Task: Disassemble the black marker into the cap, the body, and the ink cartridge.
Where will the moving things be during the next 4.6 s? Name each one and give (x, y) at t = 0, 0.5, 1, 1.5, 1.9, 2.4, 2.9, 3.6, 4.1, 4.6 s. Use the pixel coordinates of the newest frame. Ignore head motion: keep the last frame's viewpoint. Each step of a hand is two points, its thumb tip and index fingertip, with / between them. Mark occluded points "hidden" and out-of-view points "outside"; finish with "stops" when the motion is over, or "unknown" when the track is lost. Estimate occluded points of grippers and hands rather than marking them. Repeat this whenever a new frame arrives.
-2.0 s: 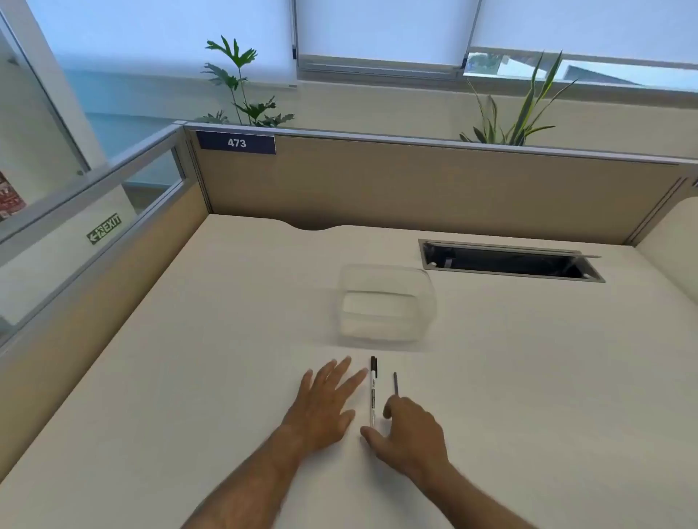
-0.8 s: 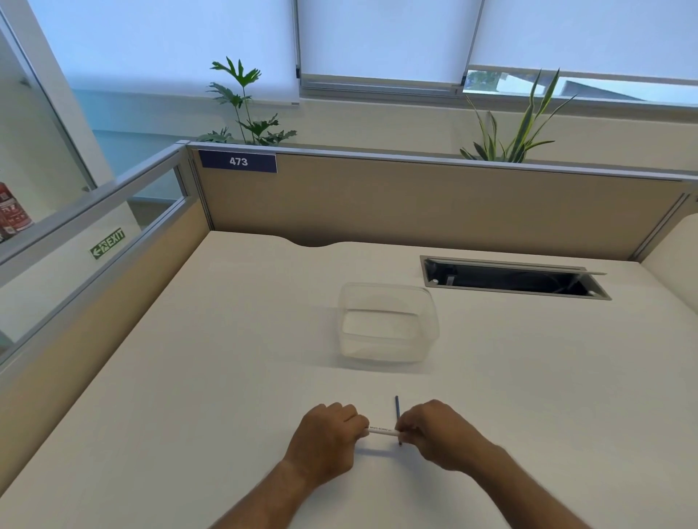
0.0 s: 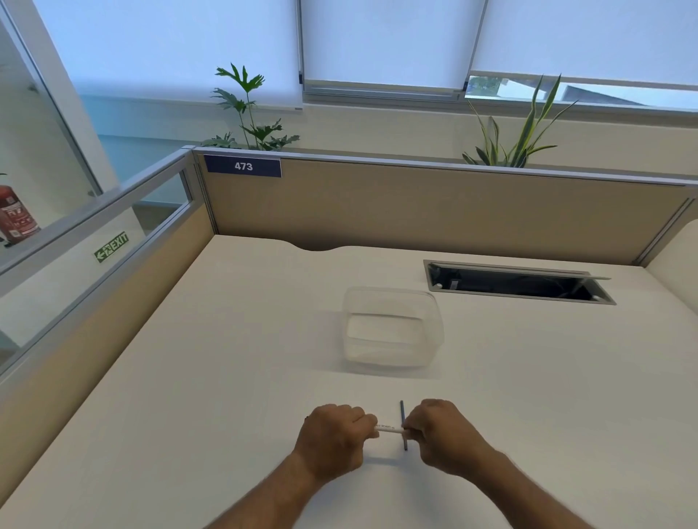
left hand: (370, 432)/(361, 436) (364, 429)/(362, 436) (375, 432)/(361, 434) (375, 421)/(378, 430) (375, 422)/(378, 424) (372, 413)/(374, 420) (370, 417)/(373, 415) (376, 412)/(373, 416) (384, 418)/(380, 421) (373, 414)/(380, 423)
right hand: (409, 427)/(407, 438) (422, 439)/(422, 446) (419, 433)/(423, 442) (424, 423)/(424, 431) (416, 425)/(419, 433) (417, 434)/(422, 433) (410, 412)/(407, 422) (403, 427)/(402, 416) (411, 417)/(409, 423) (401, 436)/(398, 393)

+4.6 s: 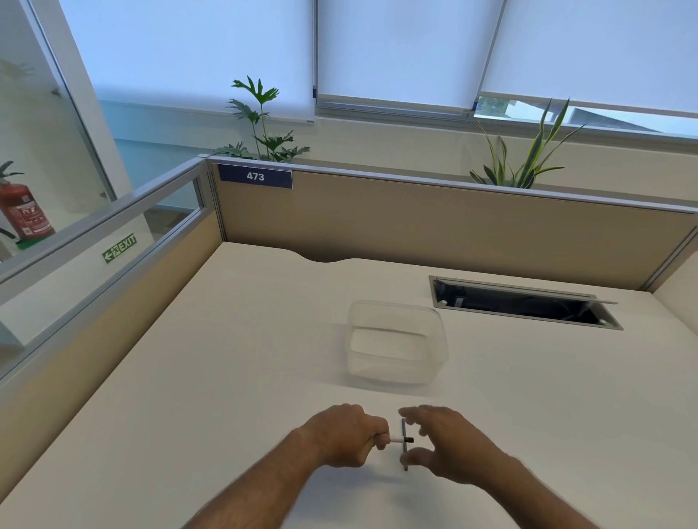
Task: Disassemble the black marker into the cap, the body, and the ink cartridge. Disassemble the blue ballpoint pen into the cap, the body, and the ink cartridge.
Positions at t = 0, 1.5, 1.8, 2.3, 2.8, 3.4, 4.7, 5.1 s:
white marker body with black cap: (390, 441) (357, 434) (356, 432) (353, 427) (353, 429) (350, 425) (372, 402) (386, 406)
left hand: (375, 432)/(381, 441) (387, 435)/(391, 437) (387, 431)/(393, 432) (389, 426)/(389, 424) (389, 430)/(390, 429) (386, 423)/(387, 424) (380, 376)/(368, 375) (365, 380)/(355, 384)
right hand: (402, 456)/(400, 410) (405, 433)/(412, 440) (414, 457)/(424, 459) (399, 439)/(405, 435) (406, 453)/(405, 416) (416, 434)/(418, 431) (408, 446)/(414, 438) (410, 424)/(410, 418)

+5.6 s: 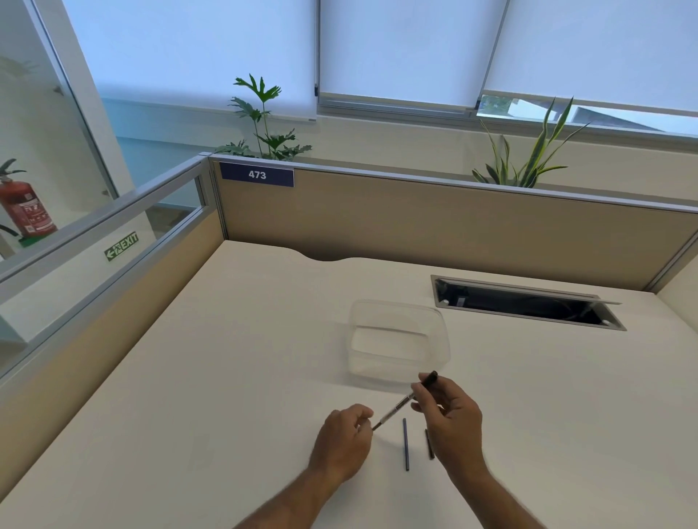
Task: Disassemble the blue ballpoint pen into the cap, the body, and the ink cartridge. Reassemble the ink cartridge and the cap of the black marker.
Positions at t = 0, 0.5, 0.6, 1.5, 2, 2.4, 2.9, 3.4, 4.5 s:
white marker body with black cap: (406, 400) (399, 395) (396, 397) (420, 387) (389, 409) (392, 409) (366, 380) (364, 358) (371, 377)
dark ink cartridge: (376, 426) (373, 421) (371, 422) (377, 397) (382, 383) (386, 377) (404, 348) stops
left hand: (365, 426)/(374, 418) (368, 440)/(364, 414) (379, 436)/(372, 411) (386, 404)/(387, 402) (390, 390)/(392, 385) (396, 385)/(399, 379) (368, 369)/(364, 356) (370, 363)/(368, 350) (378, 381)/(376, 369)
right hand: (417, 391)/(418, 380) (404, 391)/(405, 378) (401, 392)/(403, 379) (435, 400)/(445, 401) (400, 426)/(408, 409) (391, 398)/(388, 396) (413, 358)/(412, 358) (414, 341)/(415, 337) (407, 453)/(414, 451)

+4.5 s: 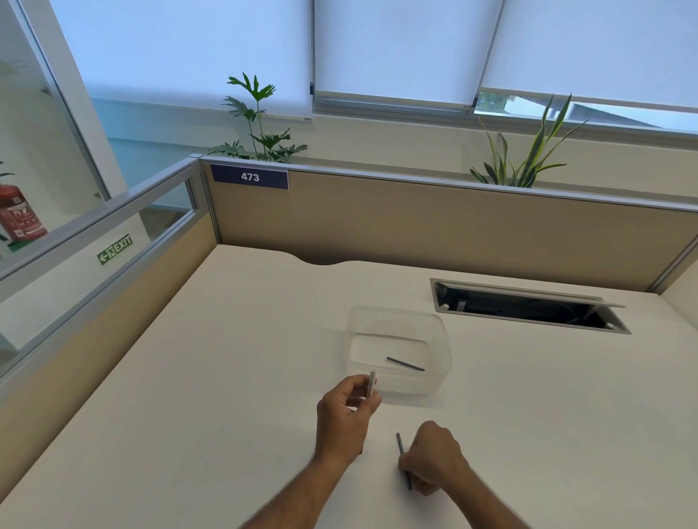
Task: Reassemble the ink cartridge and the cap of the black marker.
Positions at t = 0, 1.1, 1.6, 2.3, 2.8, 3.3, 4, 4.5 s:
white marker body with black cap: (370, 390) (389, 405) (389, 407) (386, 404) (382, 401) (385, 405) (368, 416) (367, 417)
blue ink cartridge: (404, 460) (417, 359) (411, 370) hidden hidden hidden hidden hidden
short black end plug: (432, 458) (432, 458) (432, 458) (432, 458) (432, 459) (428, 448) (414, 398) (413, 400)
left hand: (378, 395)/(375, 382) (398, 407)/(395, 391) (400, 408)/(397, 393) (397, 401)/(398, 389) (387, 403)/(389, 388) (392, 407)/(396, 398) stops
right hand: (409, 471)/(416, 468) (413, 364)/(416, 349) (406, 377)/(409, 363) (391, 394)/(399, 381) (427, 464)/(447, 464) (438, 463)/(438, 468) (423, 399)/(418, 399) (423, 400)/(417, 400)

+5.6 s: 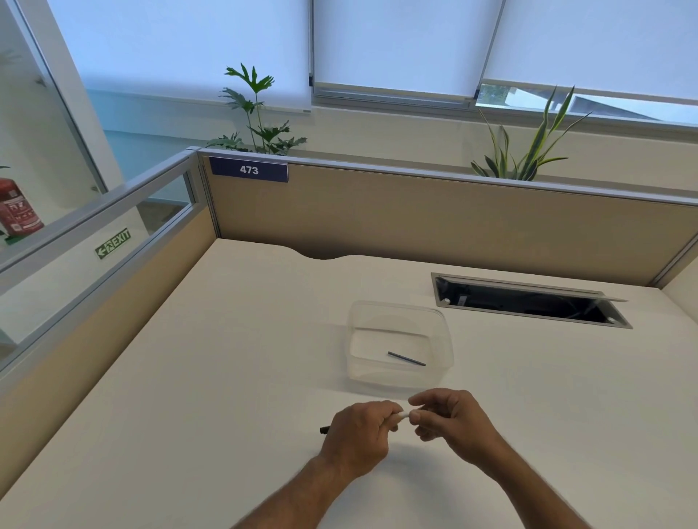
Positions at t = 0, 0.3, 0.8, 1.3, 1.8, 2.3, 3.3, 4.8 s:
white marker body with black cap: (371, 421) (377, 426) (373, 429) (370, 423) (384, 431) (374, 422) (376, 414) (374, 423)
left hand: (395, 411)/(401, 416) (399, 414)/(402, 431) (404, 420)/(393, 437) (409, 421)/(400, 425) (403, 418)/(402, 439) (408, 420)/(403, 424) (409, 417)/(404, 417) (409, 413)/(399, 428)
right hand: (414, 417)/(411, 409) (418, 420)/(413, 415) (418, 422)/(412, 427) (414, 422)/(411, 431) (415, 422)/(418, 436) (414, 404)/(426, 449) (419, 404)/(436, 441) (422, 409)/(429, 430)

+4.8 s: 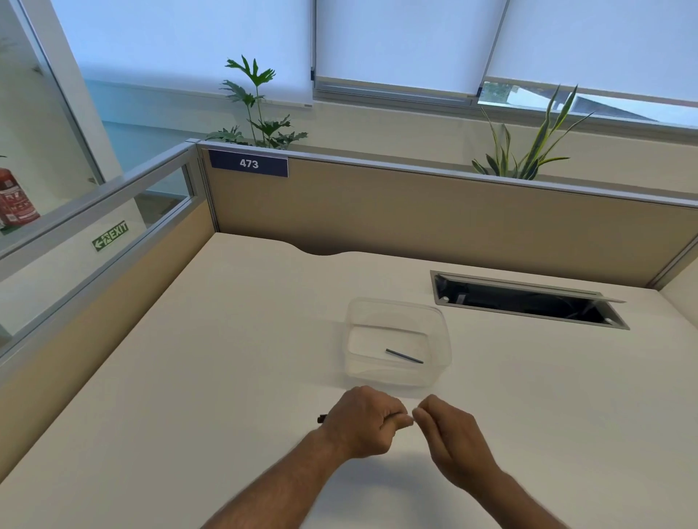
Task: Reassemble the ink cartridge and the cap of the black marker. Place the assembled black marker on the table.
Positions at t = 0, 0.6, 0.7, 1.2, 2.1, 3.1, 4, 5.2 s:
white marker body with black cap: (371, 420) (370, 411) (371, 415) (380, 430) (380, 432) (367, 421) (367, 413) (445, 405)
left hand: (406, 410)/(396, 425) (405, 421)/(401, 413) (406, 422)/(400, 416) (400, 419)/(401, 436) (400, 421)/(396, 436) (402, 410)/(384, 426) (404, 417)/(389, 419) (380, 450)/(344, 409)
right hand: (419, 406)/(426, 428) (407, 405)/(427, 444) (408, 404)/(428, 446) (418, 417)/(431, 436) (417, 423)/(422, 434) (414, 412)/(420, 437) (416, 405)/(422, 435) (453, 361)/(430, 385)

